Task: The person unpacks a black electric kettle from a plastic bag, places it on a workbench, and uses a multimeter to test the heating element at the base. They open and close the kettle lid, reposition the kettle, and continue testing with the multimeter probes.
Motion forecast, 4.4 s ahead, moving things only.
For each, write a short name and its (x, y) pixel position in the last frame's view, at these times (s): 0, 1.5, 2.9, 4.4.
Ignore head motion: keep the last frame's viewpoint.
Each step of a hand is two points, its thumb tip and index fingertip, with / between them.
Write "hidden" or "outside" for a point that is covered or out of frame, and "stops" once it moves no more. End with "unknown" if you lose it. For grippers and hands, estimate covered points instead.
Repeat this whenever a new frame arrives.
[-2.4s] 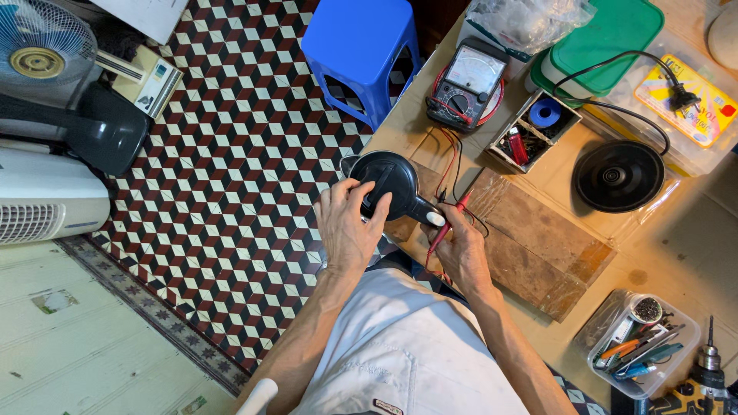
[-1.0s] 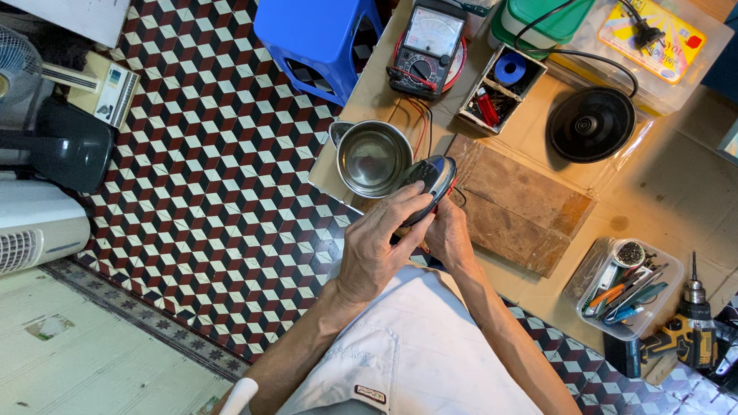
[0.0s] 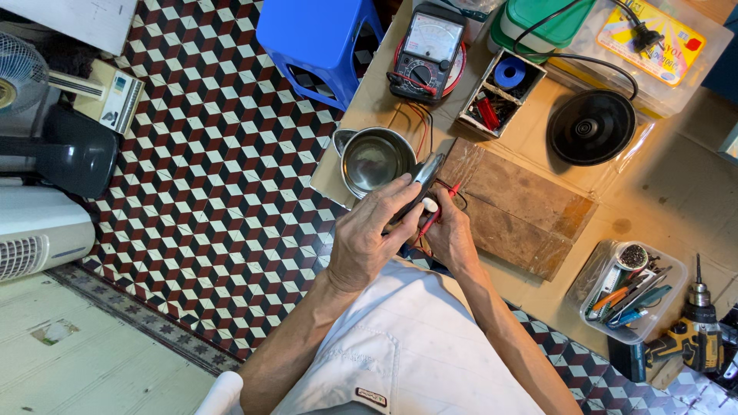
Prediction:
black electric kettle: (390, 173) (556, 235) (567, 248) (584, 247)
red multimeter probe with lead: (436, 214) (605, 301) hidden hidden
left hand: (420, 213)/(414, 187) (565, 211)/(590, 185) (531, 248)/(544, 213) (543, 270)/(610, 212)
right hand: (413, 211)/(423, 192) (586, 289)/(607, 274) (667, 239)/(652, 222) (573, 264)/(617, 250)

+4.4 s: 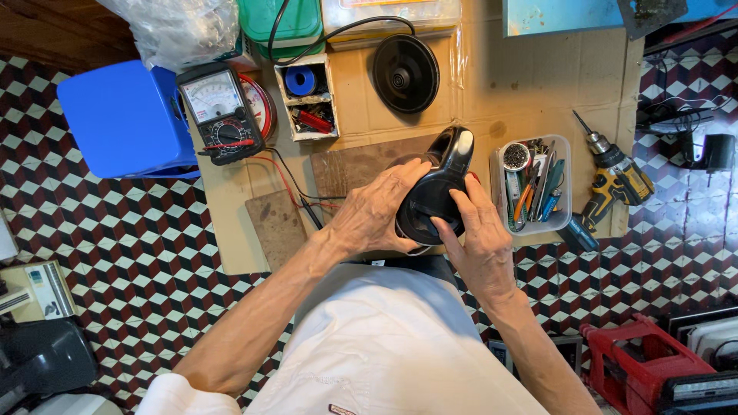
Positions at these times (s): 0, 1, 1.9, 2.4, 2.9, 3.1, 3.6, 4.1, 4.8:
black electric kettle: (431, 203) (433, 203) (443, 200) (440, 201) (457, 189) (458, 188) (430, 210) (417, 188) (424, 178)
left hand: (418, 242)/(425, 163) (422, 243)/(421, 158) (411, 247)/(406, 164) (421, 240)/(424, 150) (432, 231)/(458, 145) (436, 227)/(461, 146) (439, 224)/(439, 156) (429, 220)/(404, 155) (441, 212)/(405, 151)
right hand: (436, 220)/(456, 188) (465, 208)/(477, 181) (512, 154)/(501, 132) (499, 170)/(497, 153) (438, 222)/(475, 174) (443, 219)/(477, 164) (429, 168)/(450, 154) (434, 156)/(432, 147) (457, 140)/(446, 153)

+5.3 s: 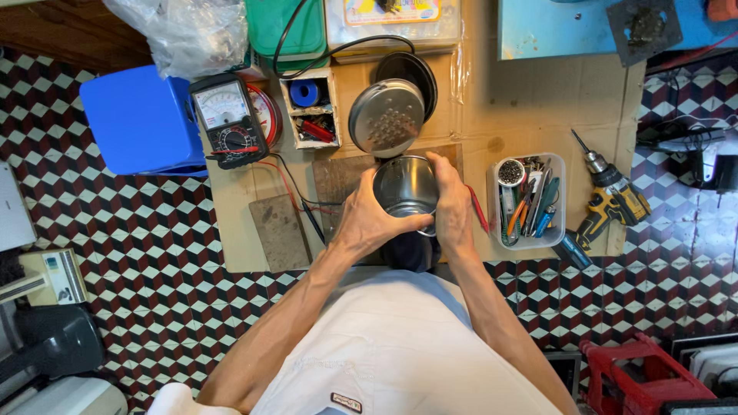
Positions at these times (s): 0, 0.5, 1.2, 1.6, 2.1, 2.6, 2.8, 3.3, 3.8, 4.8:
black electric kettle: (405, 196) (408, 224) (394, 218) (397, 222) (400, 221) (398, 221) (399, 221) (397, 220) (397, 226) (391, 216)
left hand: (426, 220)/(384, 169) (369, 230)/(365, 190) (390, 263)/(364, 185) (402, 260)/(379, 180) (409, 252)/(406, 181) (408, 256)/(401, 186) (409, 254)/(403, 186) (409, 254)/(400, 185) (397, 264)/(378, 194) (388, 251)/(352, 187)
right hand: (442, 163)/(429, 157) (462, 183)/(427, 184) (495, 158)/(427, 152) (484, 194)/(434, 180) (439, 207)/(428, 192) (437, 207)/(426, 192) (437, 207)/(426, 192) (437, 208)/(426, 193) (439, 208)/(429, 194) (448, 213)/(437, 196)

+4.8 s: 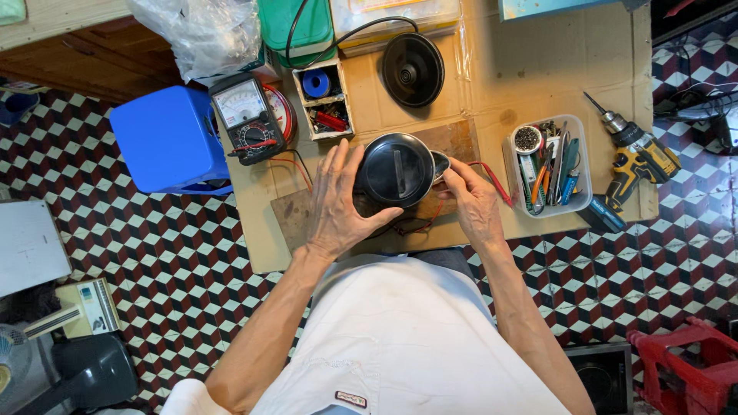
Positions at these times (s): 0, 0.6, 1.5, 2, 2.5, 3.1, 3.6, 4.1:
black electric kettle: (395, 179) (412, 167) (464, 187) (470, 184) (472, 176) (439, 198) (428, 199) (420, 216)
red multimeter probe with lead: (497, 184) hidden hidden hidden hidden (350, 148) (344, 183) (344, 183)
left hand: (395, 212)/(355, 148) (344, 113)/(351, 122) (433, 99)/(444, 122) (419, 116)/(430, 122) (410, 242)/(404, 237) (350, 144)/(331, 136) (440, 196)/(396, 163) (428, 215)/(381, 186)
right hand: (451, 171)/(439, 160) (466, 178)/(463, 154) (470, 191)/(504, 151) (492, 177)/(506, 174) (541, 150)/(546, 161) (483, 183)/(495, 187) (443, 209)/(463, 207) (449, 211)/(452, 206)

